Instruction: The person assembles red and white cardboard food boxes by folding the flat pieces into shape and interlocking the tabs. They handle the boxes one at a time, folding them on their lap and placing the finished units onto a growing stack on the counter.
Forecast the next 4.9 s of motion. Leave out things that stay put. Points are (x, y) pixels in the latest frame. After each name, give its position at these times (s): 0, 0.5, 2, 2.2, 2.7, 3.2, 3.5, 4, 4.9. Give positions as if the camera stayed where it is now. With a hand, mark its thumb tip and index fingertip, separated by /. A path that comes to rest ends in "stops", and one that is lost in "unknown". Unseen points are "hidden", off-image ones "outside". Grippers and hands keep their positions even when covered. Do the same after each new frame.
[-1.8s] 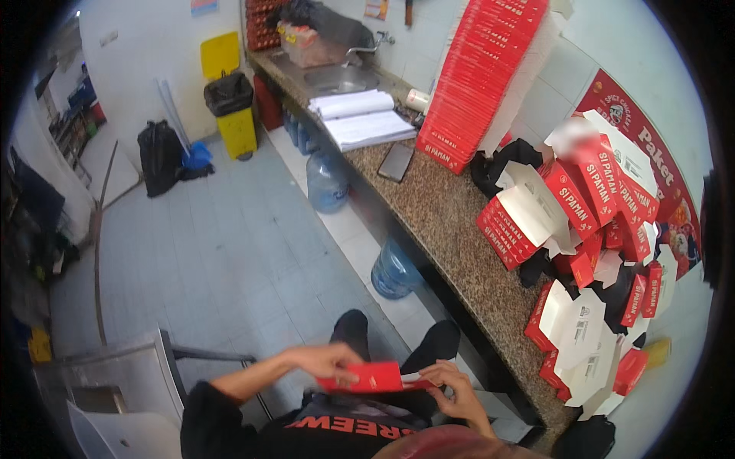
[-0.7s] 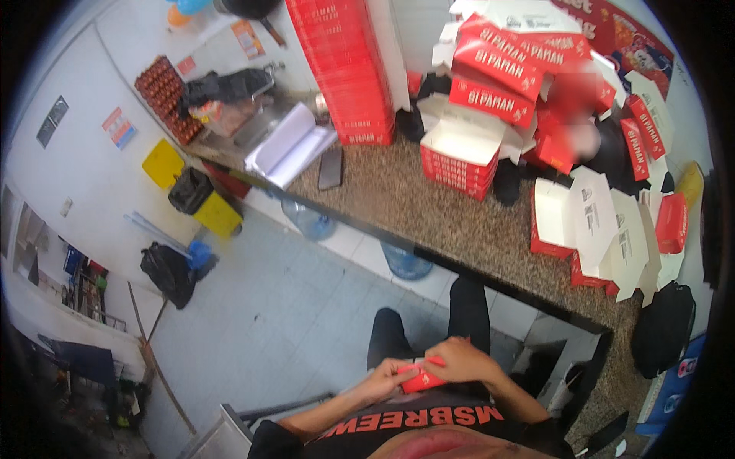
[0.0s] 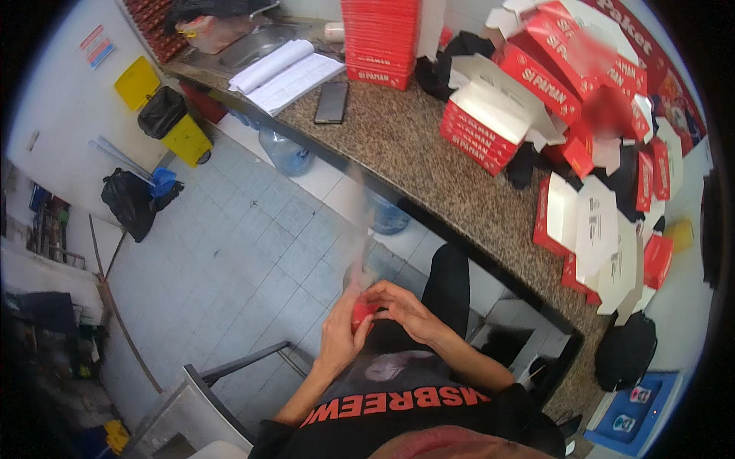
red and white cardboard food box: (363, 301) (392, 291) (392, 324) (374, 344) (375, 335) (371, 339) (369, 342) (365, 317) (374, 287)
left hand: (367, 316)/(357, 290) (359, 324)/(336, 291) (369, 364)/(378, 357) (382, 365)/(388, 361) (371, 353)/(373, 361) (373, 350)/(376, 359) (374, 346)/(378, 355) (346, 331)/(354, 326) (364, 306)/(346, 278)
right hand: (379, 308)/(369, 289) (368, 325)/(375, 314) (414, 347)/(411, 341) (390, 344)/(386, 338) (384, 328)/(378, 315) (372, 324)/(375, 322) (370, 334)/(374, 330) (375, 314)/(372, 307) (377, 298)/(376, 302)

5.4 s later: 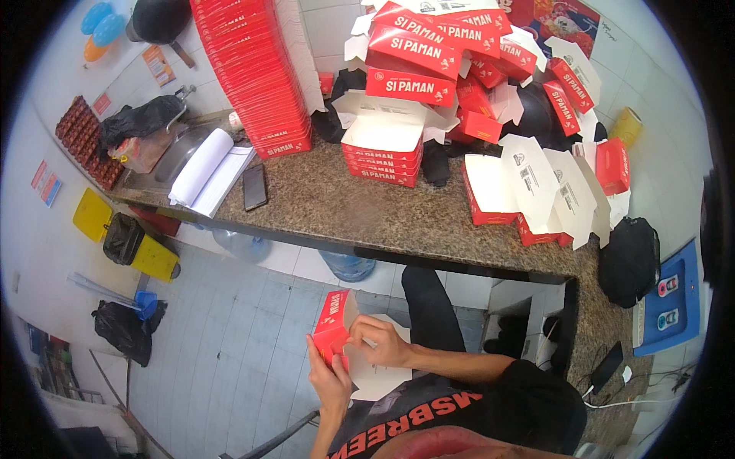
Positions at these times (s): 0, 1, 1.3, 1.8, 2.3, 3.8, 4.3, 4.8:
red and white cardboard food box: (348, 335) (352, 91) outside outside outside stops
folded red cardboard food box: (612, 166) (612, 166) (612, 166) (612, 166) (610, 164) (584, 93) stops
red and white cardboard food box: hidden hidden hidden hidden hidden (605, 174) (607, 174) (612, 160)
left hand: (336, 355)/(307, 336) (184, 344)/(169, 338) (355, 340)/(350, 335) (349, 345)/(342, 334) (345, 339)/(338, 330) stops
right hand: (353, 340)/(361, 341) (389, 187)/(371, 167) outside (587, 40)/(590, 33) (611, 169)/(617, 179) (590, 199)/(593, 187) (593, 198)/(594, 189) (619, 172)/(622, 177)

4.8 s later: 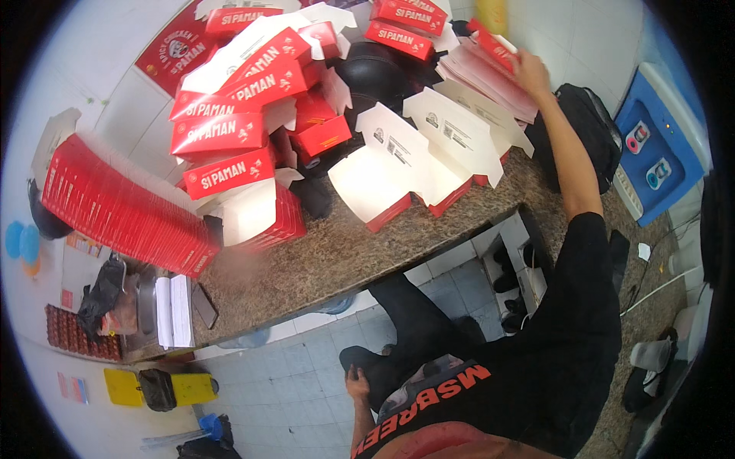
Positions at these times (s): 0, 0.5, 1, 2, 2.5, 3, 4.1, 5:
red and white cardboard food box: (496, 48) outside (268, 383) (385, 384) (318, 384) (308, 374) (334, 385) (340, 400)
left hand: (359, 367)/(353, 363) (362, 364)/(355, 360) (302, 422)/(266, 419) (391, 380)/(402, 380) (325, 397)/(310, 392) (334, 407)/(308, 403) (341, 404)/(356, 393) (370, 412)/(370, 407)
right hand: (512, 56)/(518, 58) outside (354, 371)/(329, 395) (385, 360)/(395, 356) (339, 353)/(349, 355) (316, 404)/(308, 393) (383, 380)/(362, 376) (372, 384)/(370, 380)

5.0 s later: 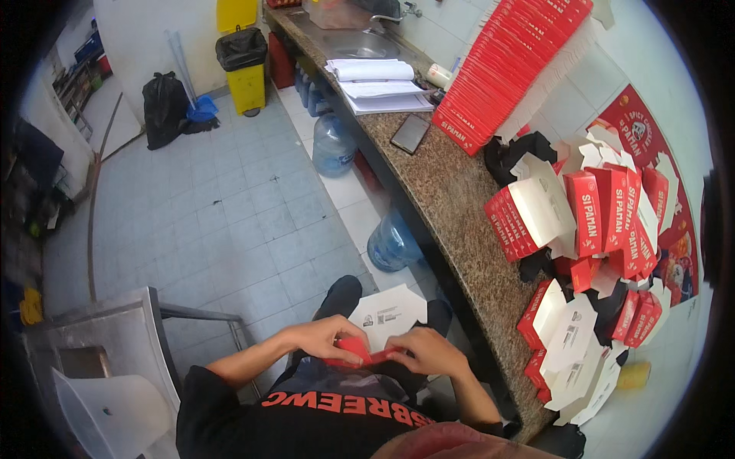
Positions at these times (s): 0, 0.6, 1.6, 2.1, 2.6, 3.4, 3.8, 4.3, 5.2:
red and white cardboard food box: (377, 333) (349, 334) (347, 318) (355, 324) (364, 304) (351, 219) (607, 93) (532, 120) (532, 120)
left hand: (354, 359)/(358, 356) (356, 359)/(361, 361) (344, 334)/(347, 335) (358, 353)/(366, 339) (360, 312)/(352, 276) (349, 310)/(345, 278) (346, 333)/(349, 320) (340, 332)/(341, 321) (336, 327)/(339, 317)
right hand: (395, 357)/(395, 352) (404, 336)/(406, 331) (383, 331)/(383, 329) (360, 360)/(363, 352) (379, 304)/(382, 306) (407, 313)/(408, 291) (646, 154)/(661, 137) (653, 306)/(661, 298) (585, 379)/(586, 380)

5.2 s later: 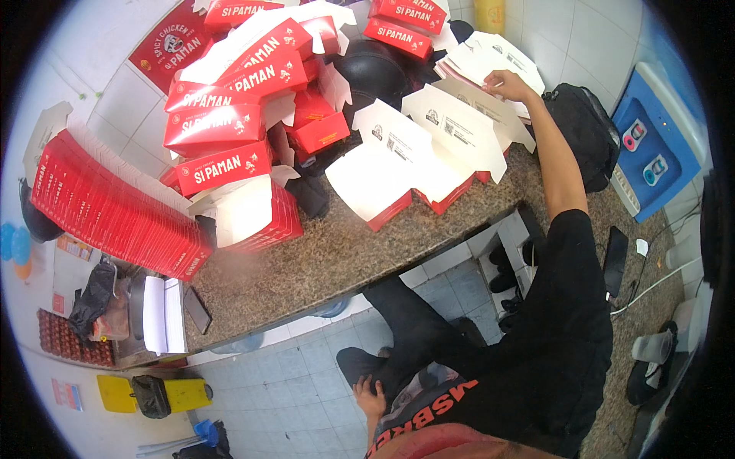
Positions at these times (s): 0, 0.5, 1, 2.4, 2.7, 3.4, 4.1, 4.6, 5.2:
red and white cardboard food box: (494, 67) (495, 64) (495, 67) outside outside (342, 420) (395, 378) (390, 375) (349, 361)
left hand: (379, 381)/(371, 376) (378, 382)/(370, 378) (378, 382)/(369, 378) (332, 383)/(307, 397) (348, 371)/(311, 375) (354, 446)/(341, 437) (415, 385)/(420, 383) (409, 388)/(408, 385) (337, 410)/(310, 410)
right hand: (483, 88)/(487, 83) (487, 90)/(488, 84) (492, 76)/(495, 79) (533, 1)/outside outside (355, 401)/(342, 405) (405, 376)/(394, 365) (402, 371)/(402, 365) (354, 351)/(366, 354)

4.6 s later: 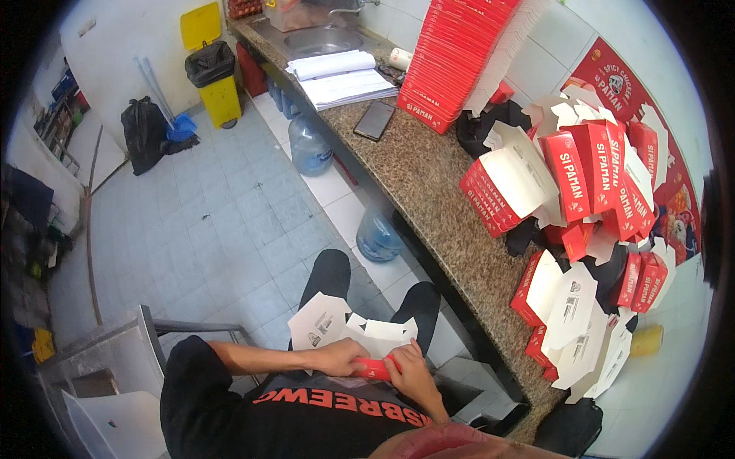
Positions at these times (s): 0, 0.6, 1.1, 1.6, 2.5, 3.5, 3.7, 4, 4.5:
red and white cardboard food box: (362, 344) (387, 309) (378, 259) (370, 289) (349, 324) (377, 328) (354, 330) (353, 332) (364, 348)
left hand: (363, 369)/(363, 367) (356, 325)/(351, 298) (334, 309)/(328, 280) (330, 316)/(324, 283) (310, 317)/(309, 301) (335, 360)/(343, 354) (343, 362)/(346, 359) (339, 350)/(351, 352) (364, 364)/(362, 374)
right hand: (386, 361)/(389, 358) (410, 317)/(405, 326) (361, 306)/(353, 290) (352, 310)/(362, 308) (375, 356)/(373, 332) (382, 358)/(383, 351) (364, 358)/(367, 345) (396, 348)/(406, 333) (374, 344)/(377, 340)

